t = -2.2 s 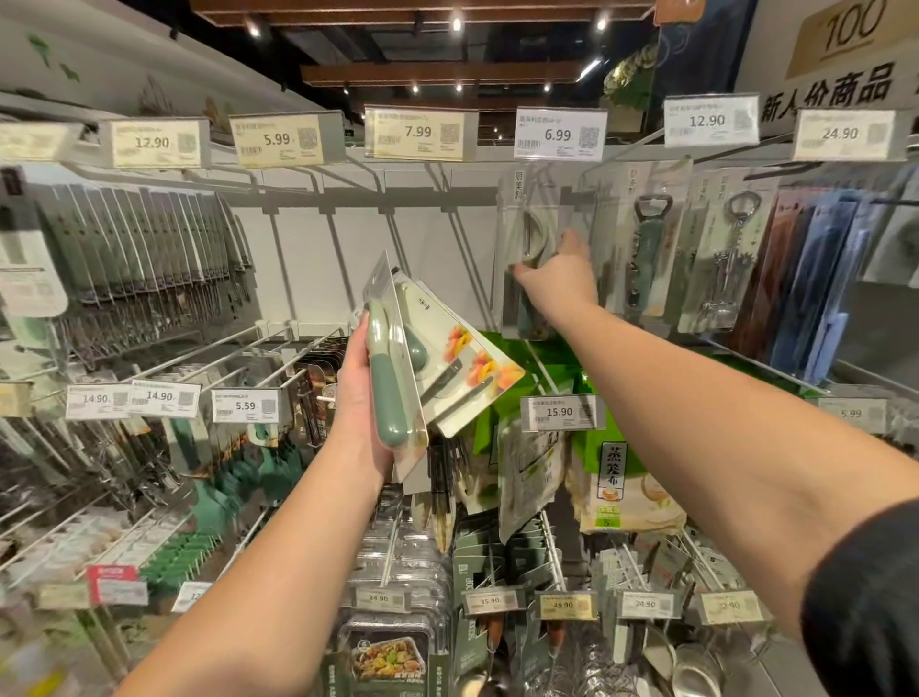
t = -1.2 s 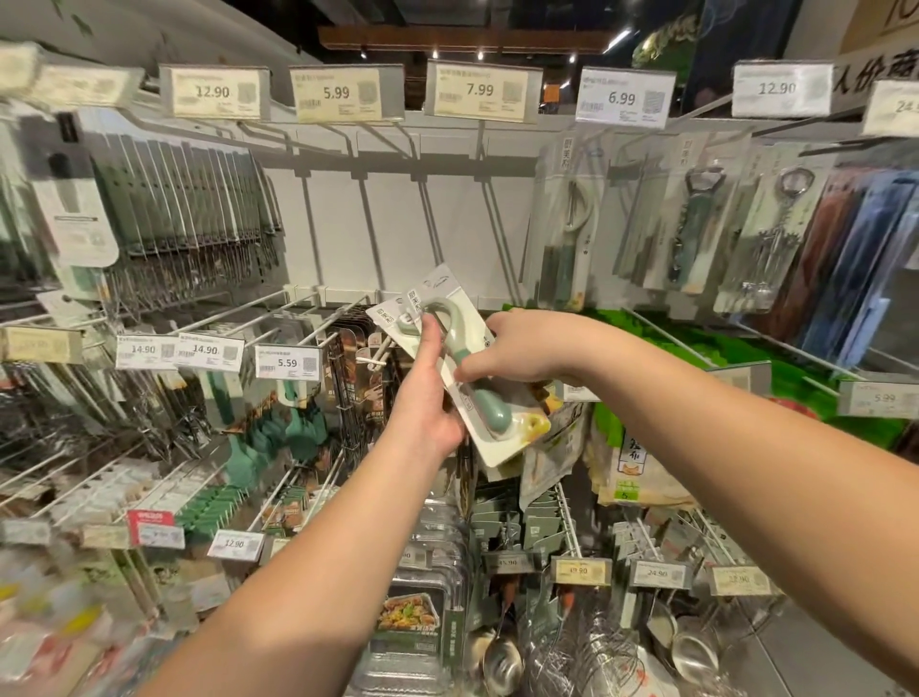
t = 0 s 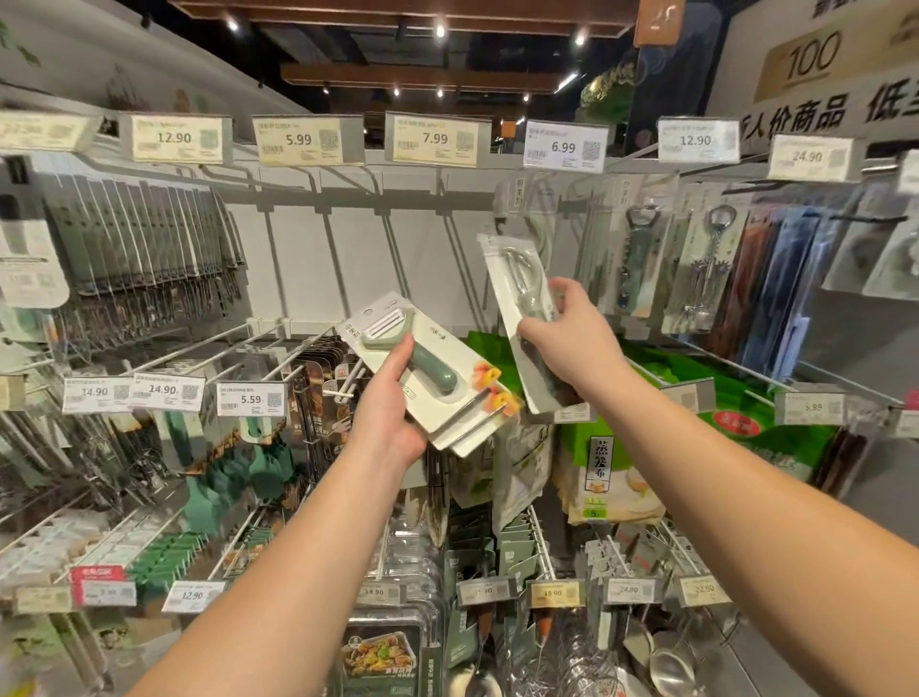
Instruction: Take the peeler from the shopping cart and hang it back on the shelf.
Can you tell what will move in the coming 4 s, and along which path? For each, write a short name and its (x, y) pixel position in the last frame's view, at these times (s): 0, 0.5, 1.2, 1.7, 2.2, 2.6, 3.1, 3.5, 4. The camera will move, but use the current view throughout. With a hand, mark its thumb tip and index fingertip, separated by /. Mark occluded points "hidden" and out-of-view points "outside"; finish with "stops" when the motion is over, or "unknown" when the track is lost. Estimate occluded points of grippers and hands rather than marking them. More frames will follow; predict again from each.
green straight peeler on card: (527, 319) (560, 273) (548, 260) (540, 262) stops
green Y-shaped peeler on card: (416, 359) (411, 336) (408, 333) (409, 338) (448, 337) (444, 321) (343, 304) (327, 287) (343, 257)
green Y-shaped peeler on card: (459, 417) (451, 399) (448, 400) (449, 408) (455, 437) (427, 422) (335, 354) (311, 341) (303, 331)
green U-head peeler on card: (481, 434) (473, 414) (469, 416) (468, 423) (473, 451) (453, 446) (356, 435) (324, 422) (312, 413)
left hand: (424, 338)/(443, 346) (408, 314)/(427, 326) (405, 319)/(427, 330) (404, 321)/(427, 332) (442, 332)/(442, 338) (390, 328)/(420, 339) (333, 332)/(325, 326) (302, 314)/(305, 311) (296, 305)/(299, 304)
right hand: (524, 319)/(551, 273) (548, 289)/(597, 243) (530, 273)/(562, 255) (524, 272)/(577, 246) (423, 381)/(450, 322) (430, 359)/(448, 316) (378, 349)/(415, 302) (390, 338)/(440, 292) (403, 309)/(457, 262)

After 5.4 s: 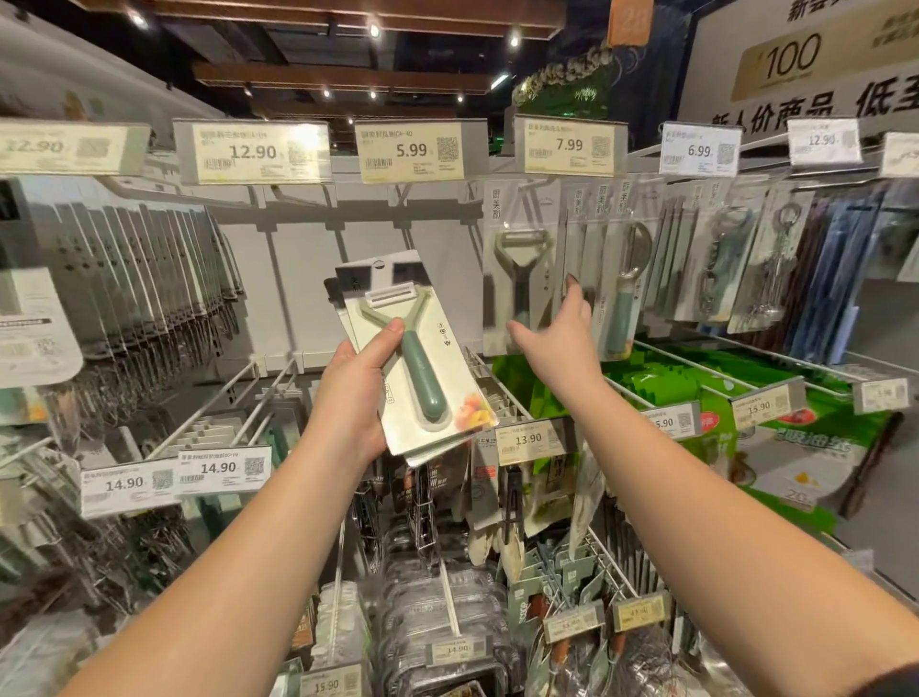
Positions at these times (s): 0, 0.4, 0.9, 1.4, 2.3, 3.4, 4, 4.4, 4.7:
green Y-shaped peeler on card: (521, 270) (497, 265) (497, 265) (497, 265) (497, 265) hidden hidden hidden hidden
green Y-shaped peeler on card: (415, 356) (436, 359) (454, 374) (540, 324) (545, 286) (528, 278) stops
green U-head peeler on card: (435, 451) (417, 403) (393, 342) (437, 373) (429, 374) (414, 373) (437, 313) (427, 299) (427, 297)
left hand: (407, 326)/(398, 327) (437, 333)/(422, 324) (410, 343)/(422, 332) (400, 328)/(415, 320) (392, 325)/(392, 326) (380, 321)/(387, 321) (395, 325)/(402, 335) (381, 310)/(385, 319) (384, 307)/(389, 317)
right hand: (510, 320)/(571, 276) (421, 385)/(461, 337) (447, 403)/(477, 357) (527, 362)/(565, 318) (530, 316)/(572, 275) (489, 341)/(499, 327) (466, 314)/(455, 332) (460, 295)/(448, 315) (459, 295)/(445, 307)

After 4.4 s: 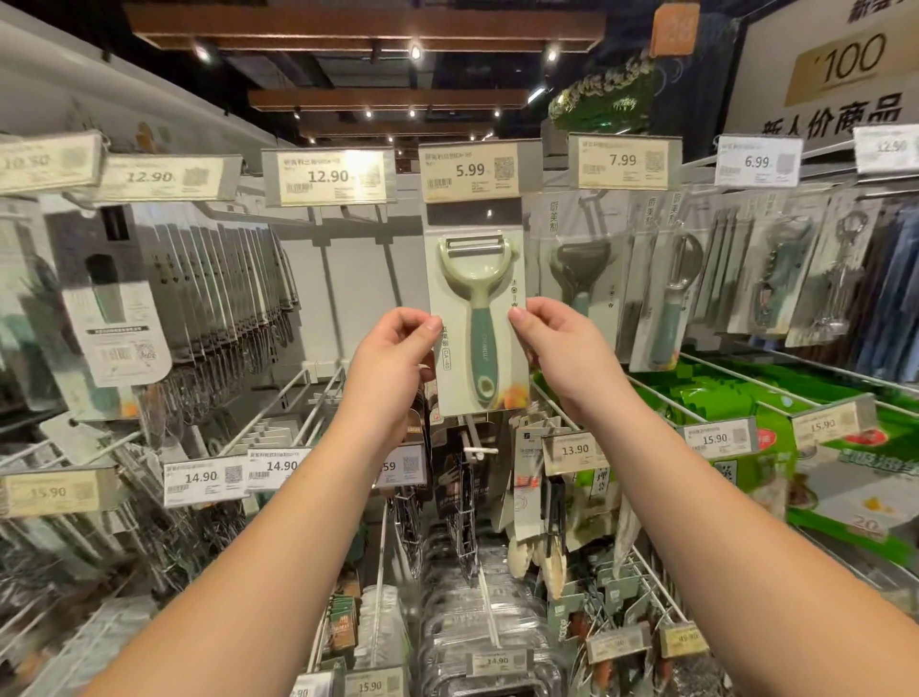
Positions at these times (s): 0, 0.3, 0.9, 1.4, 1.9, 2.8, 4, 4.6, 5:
left hand: (435, 320)/(439, 328) (437, 317)/(442, 326) (431, 312)/(433, 317) (401, 333)/(398, 331) outside unknown
right hand: (511, 305)/(498, 325) (509, 306)/(495, 318) (499, 302)/(492, 317) (514, 332)/(522, 311) (289, 635)/(281, 600) outside outside outside outside

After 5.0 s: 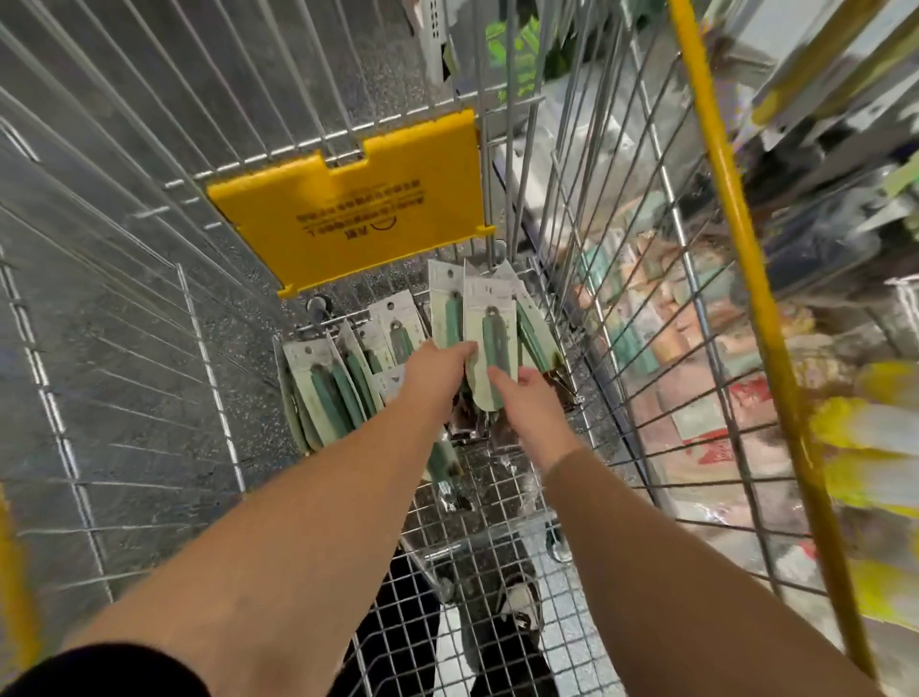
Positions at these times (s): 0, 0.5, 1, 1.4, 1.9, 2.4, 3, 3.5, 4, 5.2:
green-handled steel-head peeler: (495, 352) (501, 396) (537, 471) outside hidden hidden hidden hidden hidden hidden
green-handled steel-head peeler: (452, 328) (451, 382) (455, 446) outside hidden hidden hidden hidden hidden hidden
left hand: (472, 341)/(435, 345) (485, 398)/(461, 408) (507, 476)/(488, 475) outside unknown
right hand: (491, 366)/(518, 366) (489, 408)/(501, 408) (503, 500)/(524, 459) outside unknown

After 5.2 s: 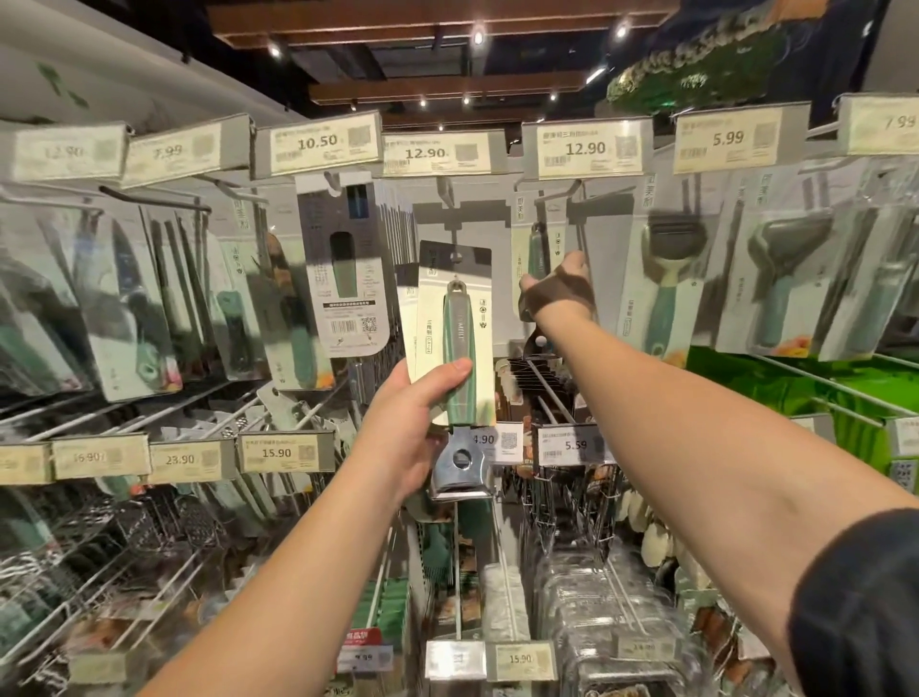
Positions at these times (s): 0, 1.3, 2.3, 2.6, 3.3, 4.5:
green-handled steel-head peeler: (458, 362) (487, 387) (582, 312) (574, 291) (546, 273) (534, 272)
green-handled steel-head peeler: (411, 333) (433, 357) (470, 418) (466, 413) (470, 398) (464, 396)
left hand: (471, 366)/(463, 349) (510, 398)/(475, 373) (483, 399)/(486, 381) (478, 396)/(482, 376) (481, 379)/(484, 361) (476, 379)/(481, 362)
right hand: (529, 280)/(562, 264) (475, 435)/(507, 385) (565, 336)/(600, 305) (562, 309)/(595, 279) (532, 311)/(565, 273) (519, 311)/(526, 304)

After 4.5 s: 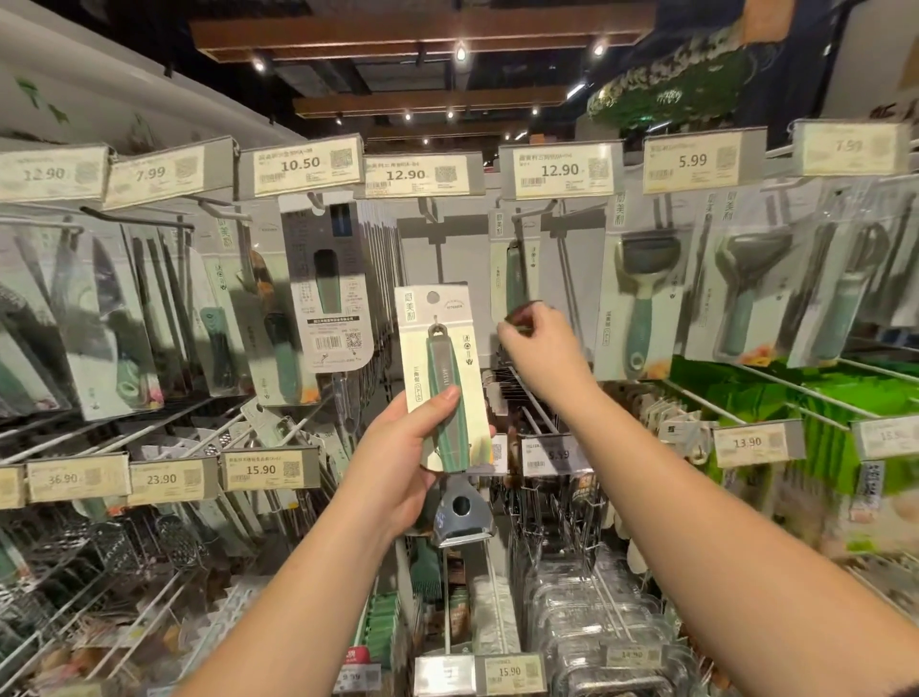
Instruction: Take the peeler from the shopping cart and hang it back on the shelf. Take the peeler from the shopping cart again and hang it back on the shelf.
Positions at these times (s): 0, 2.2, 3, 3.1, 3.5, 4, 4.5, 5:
green-handled steel-head peeler: (448, 408) (517, 292) (528, 298) (528, 298) hidden hidden hidden hidden
left hand: (459, 391)/(465, 374) (496, 295)/(499, 298) (468, 355)/(472, 354) (417, 419)/(425, 409) outside outside outside outside
right hand: (502, 323)/(508, 315) (536, 296)/(523, 305) (525, 367)/(519, 356) (499, 408)/(499, 390) outside outside outside outside

